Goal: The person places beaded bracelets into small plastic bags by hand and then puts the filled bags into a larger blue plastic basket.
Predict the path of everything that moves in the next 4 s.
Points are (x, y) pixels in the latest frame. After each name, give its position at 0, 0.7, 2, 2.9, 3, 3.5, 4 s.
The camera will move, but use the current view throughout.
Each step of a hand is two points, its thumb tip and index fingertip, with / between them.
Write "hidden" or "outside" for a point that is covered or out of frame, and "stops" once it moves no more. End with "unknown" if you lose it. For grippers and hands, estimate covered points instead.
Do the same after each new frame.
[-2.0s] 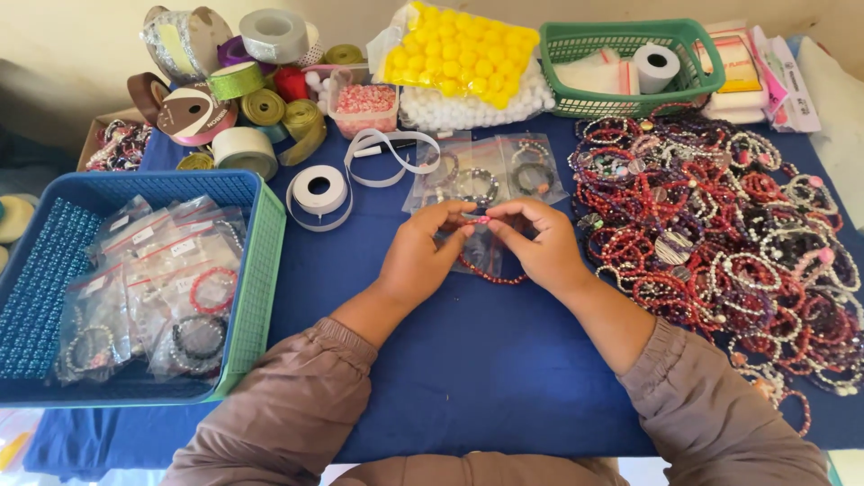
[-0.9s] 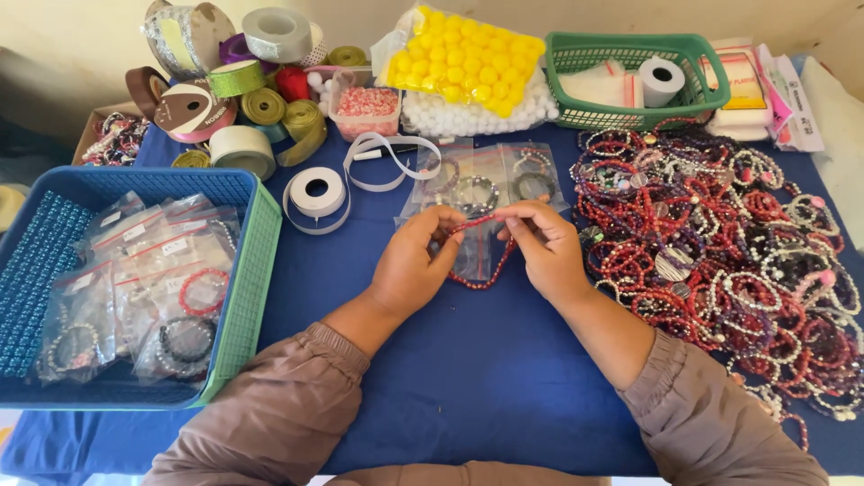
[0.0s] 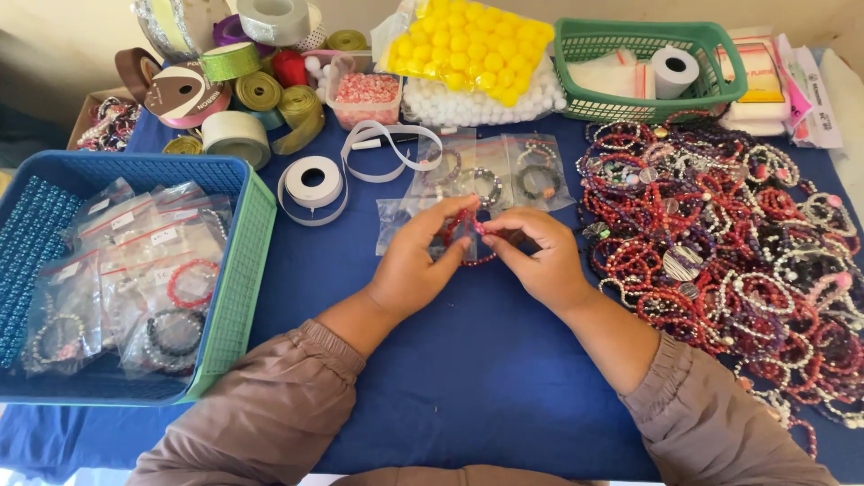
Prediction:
left hand: (466, 243)/(470, 198) (478, 255)/(480, 210) (475, 247)/(480, 225) (454, 219)/(444, 205) (456, 221)/(446, 206) (471, 242)/(459, 208) (470, 242)/(460, 202)

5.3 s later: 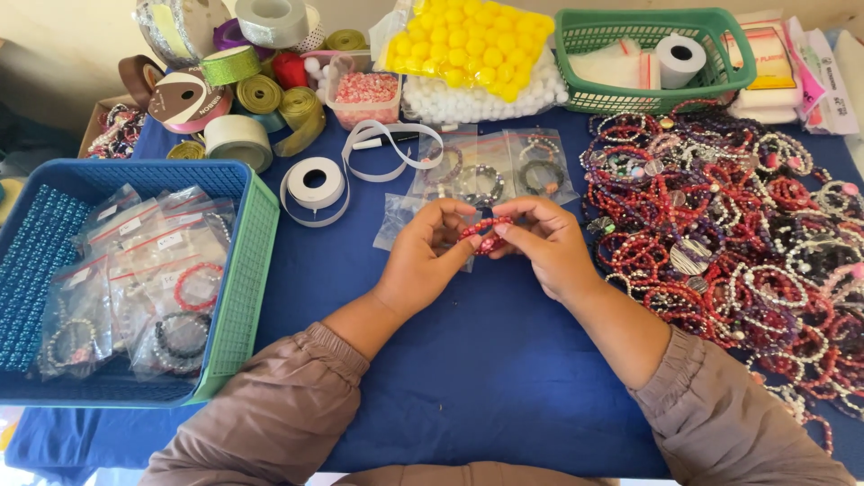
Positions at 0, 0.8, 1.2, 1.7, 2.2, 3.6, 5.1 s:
red beaded bracelet with pink charm: (483, 234) (478, 242) (483, 237) (481, 219) (500, 198) (483, 235) (482, 240)
small clear zip bag: (425, 229) (425, 229) (425, 229) (425, 229) (425, 229) (436, 242) (474, 279)
left hand: (478, 243)/(472, 214) (470, 236)/(466, 221) (468, 232)/(464, 218) (458, 223)/(452, 202) (475, 289)/(476, 193) (488, 278)/(474, 196) (470, 239)/(469, 224)
right hand: (503, 228)/(498, 212) (481, 265)/(486, 213) (482, 257)/(482, 241) (494, 237)/(498, 226) (511, 217)/(517, 207) (490, 248)/(487, 238) (501, 224)/(499, 214)

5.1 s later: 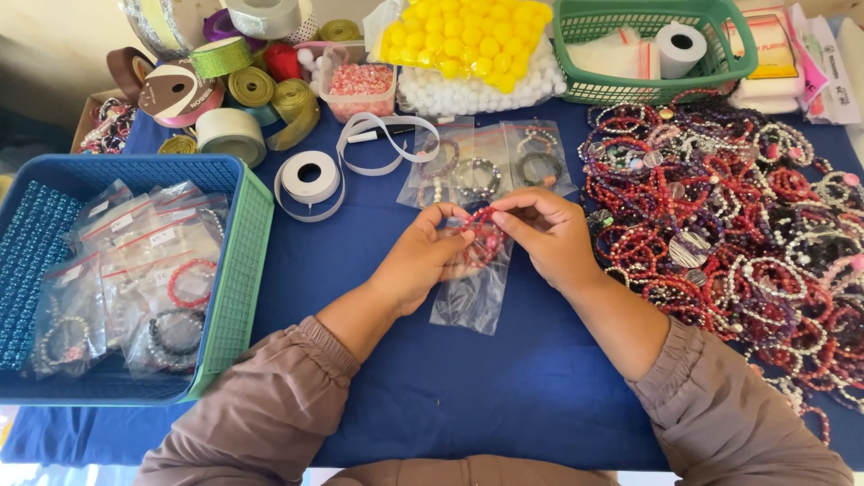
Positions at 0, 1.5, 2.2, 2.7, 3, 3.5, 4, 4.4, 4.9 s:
red beaded bracelet with pink charm: (482, 235) (493, 255) (462, 205) (486, 239) (477, 262) (474, 286) (462, 291) stops
small clear zip bag: (474, 274) (495, 244) (451, 183) (485, 223) (478, 242) (474, 268) (461, 276) stops
left hand: (470, 234)/(468, 218) (491, 276)/(506, 242) (462, 225)/(451, 177) (484, 255)/(487, 213) (472, 235)/(477, 222) (471, 235)/(473, 226) (477, 239)/(475, 236) (469, 236)/(466, 231) (469, 239)/(466, 236)
right hand: (501, 219)/(499, 208) (522, 197)/(517, 198) (496, 230)/(511, 177) (508, 214)/(522, 177) (500, 228)/(504, 195) (495, 230)/(492, 219) (489, 236)/(486, 233) stops

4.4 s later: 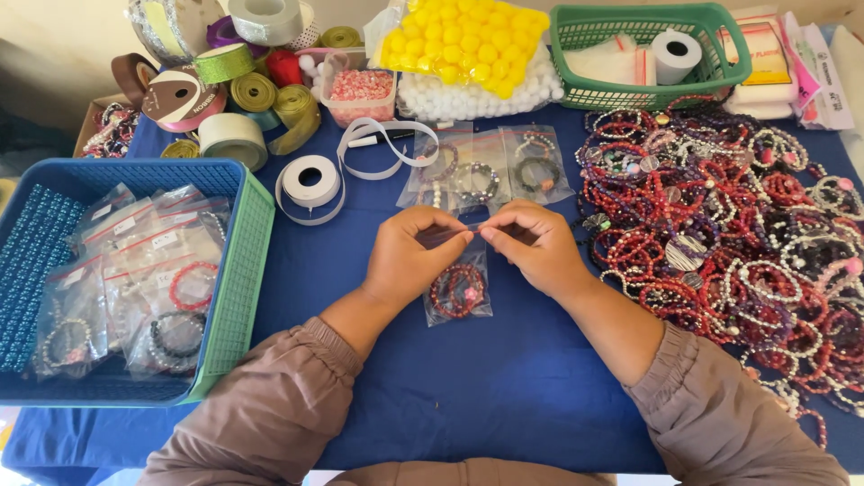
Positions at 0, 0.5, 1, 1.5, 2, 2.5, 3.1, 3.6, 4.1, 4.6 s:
red beaded bracelet with pink charm: (458, 290) (458, 292) (458, 293) (461, 290) (463, 291) (466, 288) (471, 289) (473, 288) (477, 285) (479, 284)
small clear zip bag: (456, 275) (457, 277) (458, 278) (460, 277) (461, 277) (464, 276) (471, 275) (473, 276) stops

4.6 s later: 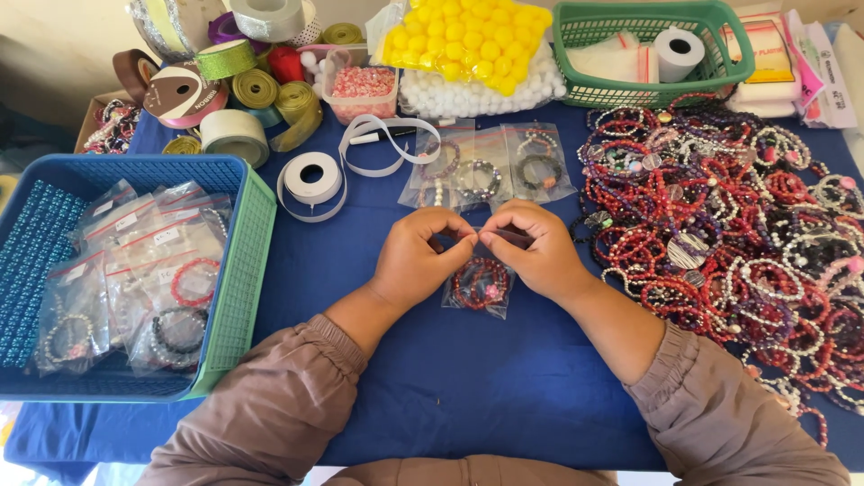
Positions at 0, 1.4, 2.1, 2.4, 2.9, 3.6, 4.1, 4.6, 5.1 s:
red beaded bracelet with pink charm: (481, 282) (478, 275) (476, 274) (475, 269) (475, 277) (469, 273) (474, 270) stops
small clear zip bag: (481, 271) (478, 261) (476, 261) (475, 257) (475, 264) (469, 262) (473, 255) stops
left hand: (473, 241)/(468, 237) (460, 226)/(459, 218) (469, 228)/(471, 224) (468, 227)/(471, 209) (471, 228)/(473, 228) (471, 231)/(470, 227) (470, 228)/(469, 202) (465, 226)/(467, 224) (468, 226)/(475, 223)
right hand: (486, 238)/(488, 237) (489, 229)/(491, 225) (487, 233)/(488, 230) (493, 221)/(490, 219) (490, 227)/(487, 225) (486, 230)/(488, 231) (501, 214)/(503, 211) (497, 219)/(492, 203) (489, 235)/(491, 222)

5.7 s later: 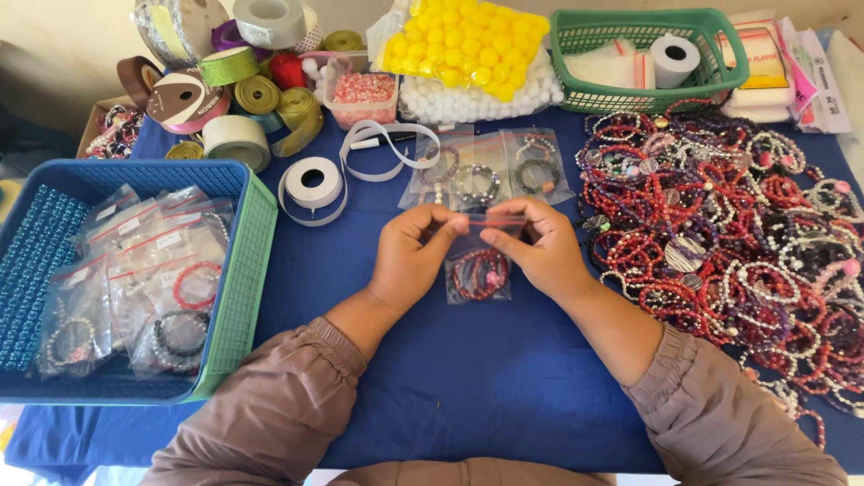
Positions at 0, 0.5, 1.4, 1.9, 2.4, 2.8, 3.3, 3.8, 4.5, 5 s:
red beaded bracelet with pink charm: (478, 274) (457, 253) (475, 197) (469, 215) (474, 219) (476, 214) (489, 191) (483, 202) (491, 198) (506, 204)
small clear zip bag: (478, 259) (457, 234) (473, 183) (451, 190) (462, 194) (467, 189) (491, 173) (481, 183) (489, 181) (502, 186)
left hand: (461, 225)/(462, 227) (424, 194)/(432, 191) (454, 218)/(434, 177) (467, 223)/(474, 195) (467, 228)/(473, 217) (459, 223)/(469, 201) (475, 237)/(468, 177) (478, 258)/(480, 197) (500, 266)/(478, 198) (509, 274)/(513, 217)
right hand: (488, 236)/(493, 217) (481, 246)/(497, 240) (504, 219)/(502, 201) (502, 233)/(501, 232) (495, 222)/(497, 211) (504, 212)/(498, 205) (515, 207)/(507, 189) (506, 221)/(504, 189) (509, 234)/(505, 201) (514, 238)/(519, 202)

